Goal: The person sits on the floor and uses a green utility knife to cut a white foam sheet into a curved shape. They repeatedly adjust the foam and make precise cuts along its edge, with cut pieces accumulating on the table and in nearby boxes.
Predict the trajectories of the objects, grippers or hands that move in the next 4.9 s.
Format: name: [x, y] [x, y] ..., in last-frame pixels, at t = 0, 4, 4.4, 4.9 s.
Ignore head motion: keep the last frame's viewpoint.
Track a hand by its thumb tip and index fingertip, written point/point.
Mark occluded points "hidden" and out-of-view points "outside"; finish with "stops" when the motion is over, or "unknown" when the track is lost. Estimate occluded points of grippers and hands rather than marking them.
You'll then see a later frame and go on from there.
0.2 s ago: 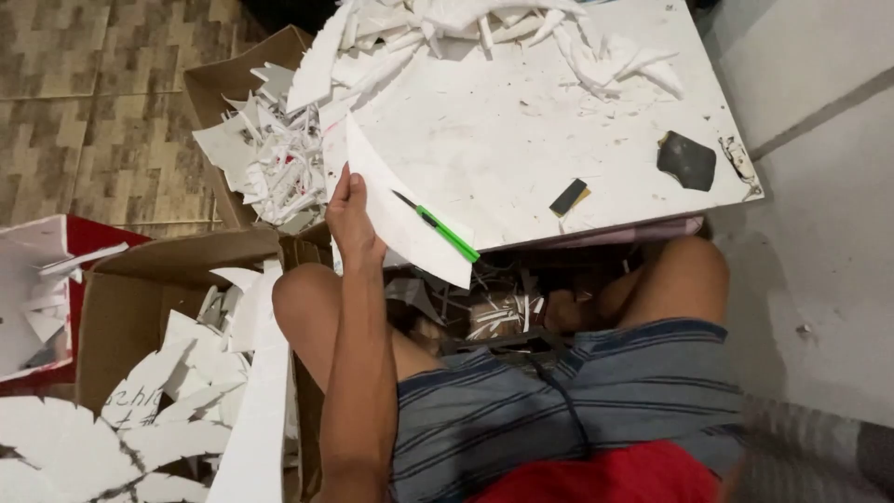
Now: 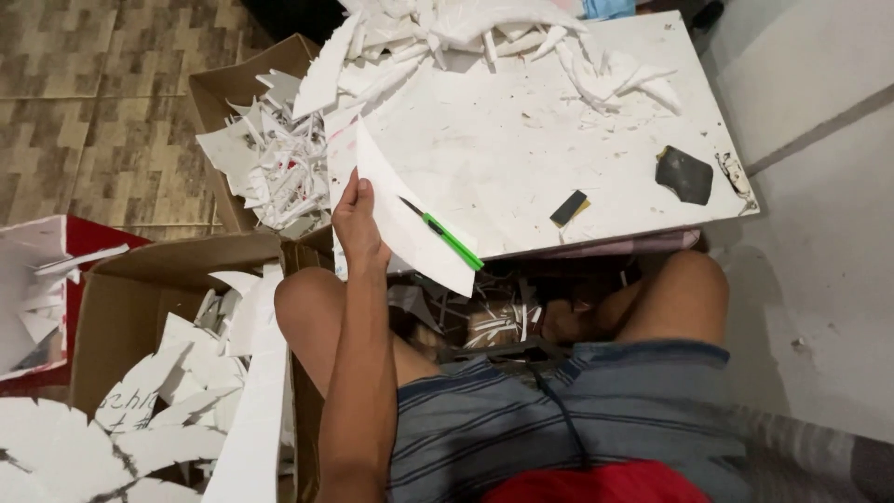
curved white foam piece: [404, 221] [458, 263] [429, 217] [392, 140]
green utility knife: [446, 236] [499, 306] [454, 233] [421, 181]
left hand: [363, 183]/[354, 171] [427, 229]/[423, 221] [397, 170]/[395, 162] [391, 185]/[387, 173]

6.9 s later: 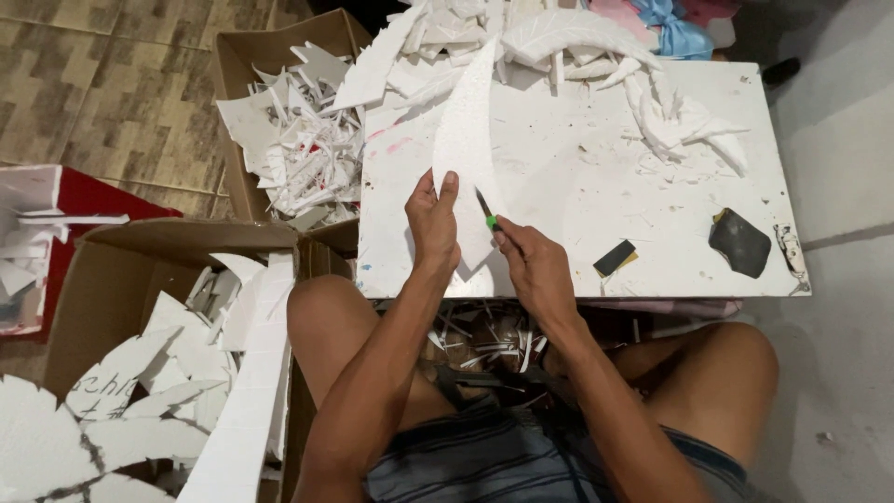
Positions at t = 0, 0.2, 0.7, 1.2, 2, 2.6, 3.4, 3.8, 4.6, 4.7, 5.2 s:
curved white foam piece: [462, 147] [462, 149] [458, 149] [448, 144] [439, 149] [437, 148] [435, 147] [432, 150] [443, 148] stops
green utility knife: [492, 222] [493, 231] [500, 253] [499, 271] [484, 238] [485, 238] [486, 251] [495, 259] [504, 245] [503, 250] [495, 265]
left hand: [443, 182]/[438, 172] [440, 181]/[435, 171] [437, 180]/[432, 171] [432, 170]/[424, 158] [420, 176]/[414, 165] [422, 173]/[416, 162] [420, 174]/[413, 163] [417, 176]/[411, 165] [424, 180]/[419, 171] [424, 180]/[420, 171] [422, 174]/[415, 163]
right hand: [499, 236]/[497, 217] [500, 245]/[497, 226] [506, 270]/[501, 249] [510, 284]/[503, 265] [491, 270]/[486, 234] [489, 275]/[485, 233] [493, 287]/[490, 246] [502, 301]/[499, 258] [508, 253]/[506, 238] [509, 258]/[506, 243] [500, 274]/[496, 260]

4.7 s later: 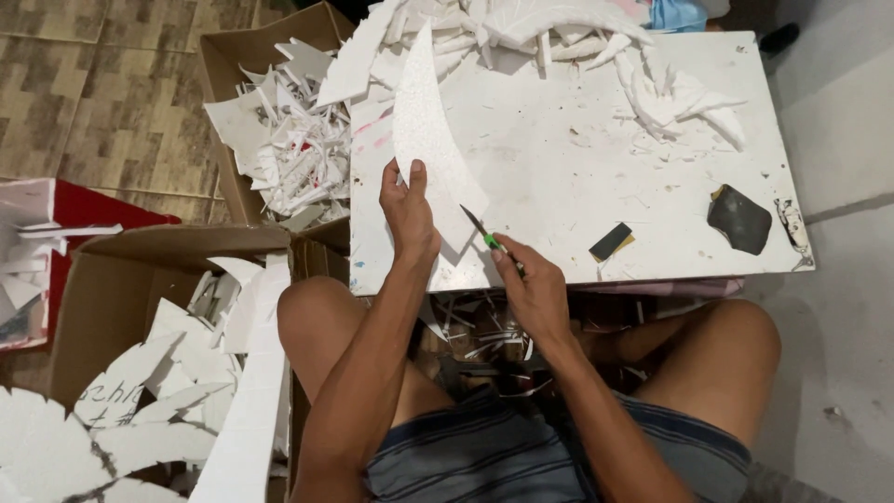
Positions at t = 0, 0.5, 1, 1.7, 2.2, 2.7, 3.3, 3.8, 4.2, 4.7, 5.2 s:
curved white foam piece: [427, 138] [423, 140] [446, 135] [437, 132] [455, 147] [462, 144] [459, 148] [473, 140] [467, 155] [469, 198] [465, 190]
green utility knife: [492, 242] [484, 258] [488, 198] [486, 198] [531, 173] [500, 193] [520, 152] [504, 153] [570, 122] [507, 185] [497, 133]
left hand: [411, 174]/[406, 165] [407, 168]/[400, 157] [437, 171]/[429, 159] [433, 172]/[425, 161] [442, 173]/[436, 160] [447, 177]/[443, 165] [443, 178]/[440, 166] [464, 180]/[458, 165] [452, 181]/[447, 169] [442, 161]/[442, 155] [441, 167]/[436, 160]
right hand: [497, 250]/[495, 234] [489, 266]/[485, 252] [476, 214]/[487, 211] [478, 210]/[485, 212] [515, 191]/[510, 195] [482, 202]/[496, 199] [494, 178]/[495, 186] [477, 173]/[491, 184] [543, 127]/[548, 126] [496, 206]/[498, 197] [505, 162]/[501, 146]

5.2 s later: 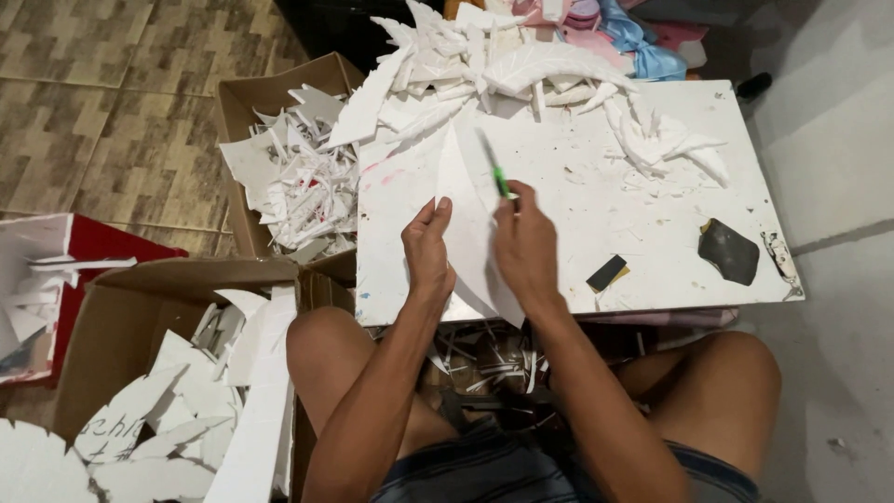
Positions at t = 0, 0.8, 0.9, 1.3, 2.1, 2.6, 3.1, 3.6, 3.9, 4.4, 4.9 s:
curved white foam piece: [468, 228] [460, 221] [459, 221] [459, 221] [456, 227] [457, 229] [448, 212] [436, 198] [435, 196] [435, 197] [447, 221]
green utility knife: [499, 177] [470, 159] [469, 159] [467, 155] [471, 213] [484, 251] [462, 178] [444, 170] [443, 173] [443, 194] [453, 218]
right hand: [507, 204]/[503, 188] [480, 175]/[479, 164] [479, 175]/[477, 164] [477, 172]/[476, 162] [485, 230]/[478, 215] [501, 269]/[495, 252] [471, 230]/[472, 182] [446, 213]/[452, 174] [437, 213]/[450, 178] [448, 245]/[452, 200] [464, 275]/[461, 225]

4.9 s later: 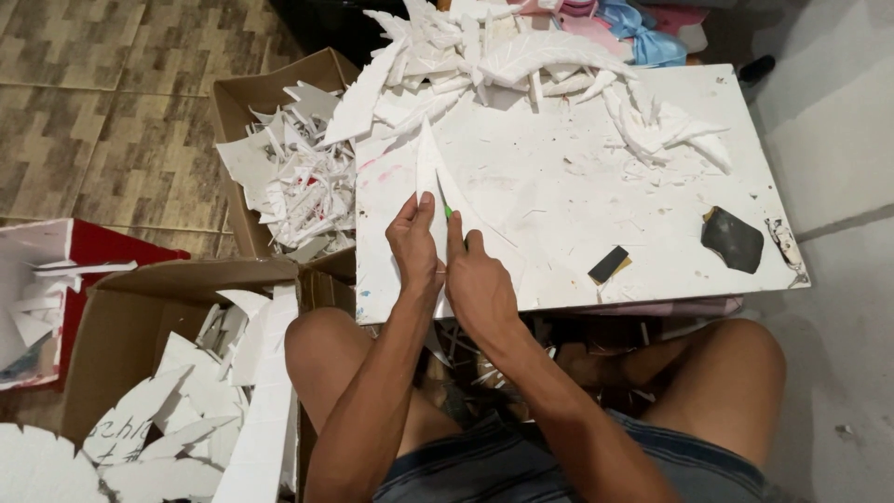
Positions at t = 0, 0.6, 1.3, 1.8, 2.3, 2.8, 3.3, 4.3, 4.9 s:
curved white foam piece: [443, 212] [447, 221] [433, 227] [437, 225] [441, 228] [459, 237] [471, 239] [461, 235] [462, 235]
green utility knife: [448, 210] [455, 220] [439, 221] [443, 234] [456, 250] [534, 244] [491, 172] [473, 178] [478, 229]
left hand: [426, 200]/[422, 193] [429, 200]/[425, 194] [409, 199]/[408, 194] [409, 201]/[408, 196] [409, 201]/[410, 197] [427, 203]/[428, 198] [447, 205]/[448, 198] [441, 204]/[442, 197] [439, 203]/[440, 196]
right hand: [460, 266]/[457, 216] [474, 272]/[464, 224] [448, 267]/[445, 228] [456, 279]/[450, 240] [471, 292]/[464, 255] [538, 273]/[536, 253] [505, 190]/[497, 183] [485, 196]/[479, 183] [489, 248]/[483, 232]

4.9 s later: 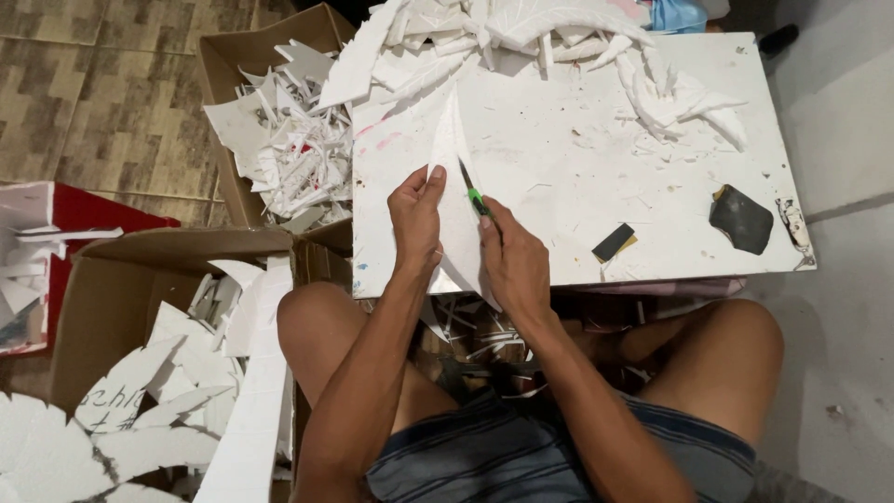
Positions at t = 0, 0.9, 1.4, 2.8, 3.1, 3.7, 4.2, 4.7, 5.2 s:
curved white foam piece: [460, 207] [458, 201] [450, 189] [469, 206] [486, 215] [489, 212] [478, 249] [487, 247] [484, 221]
green utility knife: [476, 200] [483, 173] [460, 168] [544, 200] [541, 225] [553, 223] [547, 248] [553, 248] [546, 178]
left hand: [436, 172]/[437, 165] [432, 172]/[433, 164] [430, 174]/[431, 165] [431, 165]/[425, 150] [476, 173]/[448, 146] [482, 194]/[460, 158] [420, 155]/[428, 145] [463, 160]/[449, 147] [472, 173]/[471, 157]
right hand: [487, 219]/[481, 204] [494, 197]/[488, 179] [466, 216]/[467, 172] [517, 213]/[538, 201] [511, 247]/[528, 235] [525, 242]/[542, 231] [524, 272]/[537, 256] [525, 272]/[540, 258] [554, 202]/[549, 184]

